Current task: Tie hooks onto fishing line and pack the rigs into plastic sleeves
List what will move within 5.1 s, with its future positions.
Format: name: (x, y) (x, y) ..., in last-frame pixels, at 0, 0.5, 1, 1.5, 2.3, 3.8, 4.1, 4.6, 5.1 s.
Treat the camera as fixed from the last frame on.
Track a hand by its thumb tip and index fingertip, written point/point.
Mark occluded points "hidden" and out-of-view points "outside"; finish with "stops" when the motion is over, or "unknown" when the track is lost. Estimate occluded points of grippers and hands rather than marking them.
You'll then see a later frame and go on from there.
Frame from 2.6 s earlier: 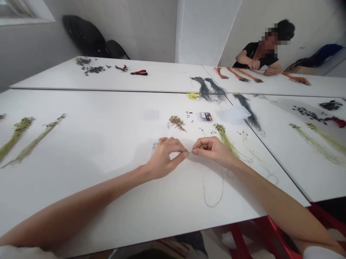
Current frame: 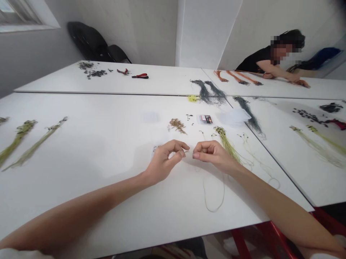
fishing rig with hooks, beads and thin green line: (189, 152) (189, 154) (188, 156) (191, 154) (193, 161) (192, 160) (192, 155) stops
left hand: (182, 152)/(181, 159) (183, 152)/(179, 158) (188, 156)/(187, 163) (188, 154)/(191, 155) (192, 162)/(191, 165) (190, 169)/(193, 148) (193, 161)/(192, 153) (191, 155)/(193, 158) (191, 155)/(191, 163)
right hand: (195, 156)/(197, 159) (196, 155)/(194, 155) (194, 158)/(191, 160) (197, 157)/(197, 159) (198, 163)/(198, 163) (195, 163)/(195, 165) (196, 157)/(195, 160) (195, 159)/(195, 160) (193, 159)/(191, 163)

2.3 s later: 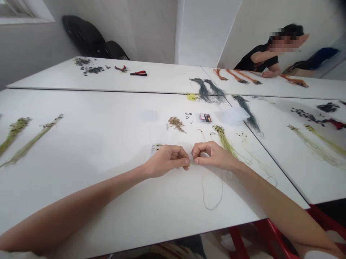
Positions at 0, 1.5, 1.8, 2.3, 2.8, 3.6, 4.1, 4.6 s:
left hand: (190, 161)/(189, 164) (188, 167)/(191, 147) (191, 159)/(190, 152) (189, 154)/(192, 157) (189, 153)/(190, 162) (188, 153)/(189, 157) (183, 158)/(190, 156) (185, 159)/(189, 161)

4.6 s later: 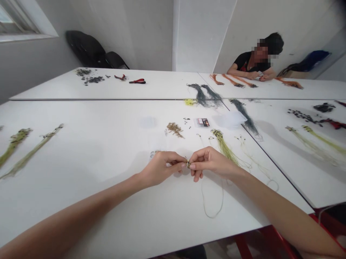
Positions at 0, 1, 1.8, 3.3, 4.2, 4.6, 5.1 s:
fishing rig with hooks, beads and thin green line: (188, 164) (189, 165) (188, 164) (188, 161) (190, 157) (189, 157) (189, 154)
left hand: (185, 165)/(189, 167) (185, 166)/(189, 166) (189, 163)/(190, 168) (186, 159)/(190, 162) (191, 166)/(197, 164) (190, 164)/(196, 170) (189, 167)/(193, 173)
right hand: (192, 169)/(189, 169) (192, 172)/(190, 171) (191, 170)/(191, 171) (189, 166)/(190, 169) (190, 157)/(189, 159) (188, 158)/(187, 161) (189, 154)/(190, 158)

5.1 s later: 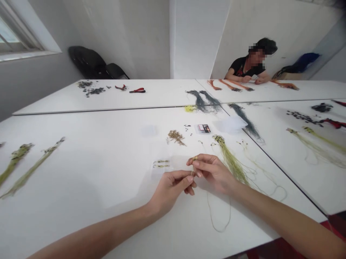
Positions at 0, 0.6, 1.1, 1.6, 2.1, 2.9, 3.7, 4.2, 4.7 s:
fishing rig with hooks, beads and thin green line: (194, 163) (193, 162) (194, 163) (195, 164) (195, 163) (192, 168) (192, 171) (191, 169) (194, 166)
left hand: (194, 177)/(199, 183) (187, 171)/(189, 176) (188, 178)/(190, 184) (191, 182)/(193, 187) (191, 182)/(192, 188) (187, 172)/(188, 176) (190, 174)/(191, 177) (186, 170)/(188, 169) (192, 175)/(197, 174)
right hand: (194, 163)/(195, 167) (194, 164)/(194, 166) (195, 164)/(195, 165) (194, 164)/(194, 166) (195, 164)/(195, 166) (194, 170)/(195, 172) (192, 179)/(190, 179) (193, 175)/(193, 176) (194, 166)/(194, 168)

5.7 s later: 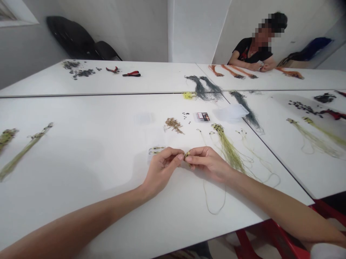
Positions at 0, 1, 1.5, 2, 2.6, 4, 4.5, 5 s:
left hand: (183, 156)/(185, 158) (184, 157)/(183, 165) (187, 158)/(195, 161) (190, 160)/(193, 171) (188, 161)/(190, 171) (186, 159)/(185, 172) (187, 159)/(189, 171) (184, 155)/(184, 167)
right hand: (188, 159)/(190, 163) (187, 165)/(188, 167) (190, 154)/(194, 159) (190, 155)/(193, 160) (188, 157)/(188, 160) (188, 158)/(189, 161) (189, 156)/(191, 161) (189, 155)/(185, 156)

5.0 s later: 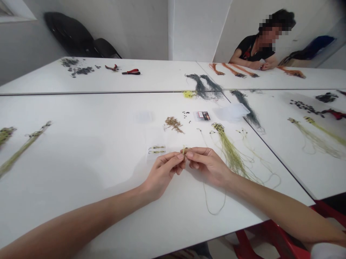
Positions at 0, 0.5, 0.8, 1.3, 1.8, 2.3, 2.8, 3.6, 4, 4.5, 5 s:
fishing rig with hooks, beads and thin green line: (185, 153) (188, 152) (188, 154) (195, 162) (194, 168) (192, 166) (192, 170) (187, 162) (185, 161) (175, 164) (161, 153)
left hand: (184, 155)/(184, 167) (187, 159)/(188, 172) (189, 162)/(193, 172) (188, 169)/(196, 159) (188, 167)/(195, 169) (186, 168)/(196, 166) (190, 171)/(195, 176) (183, 163)/(187, 169) (182, 162)/(185, 169) (171, 167)/(178, 166) (160, 154)/(163, 158)
right hand: (189, 155)/(185, 155) (189, 155)/(187, 158) (190, 157)/(194, 165) (197, 169)/(198, 171) (194, 172)/(192, 173) (195, 171)/(194, 165) (195, 175)/(198, 162) (189, 168)/(186, 164) (190, 164)/(184, 165) (183, 164)/(178, 167) (165, 154)/(163, 157)

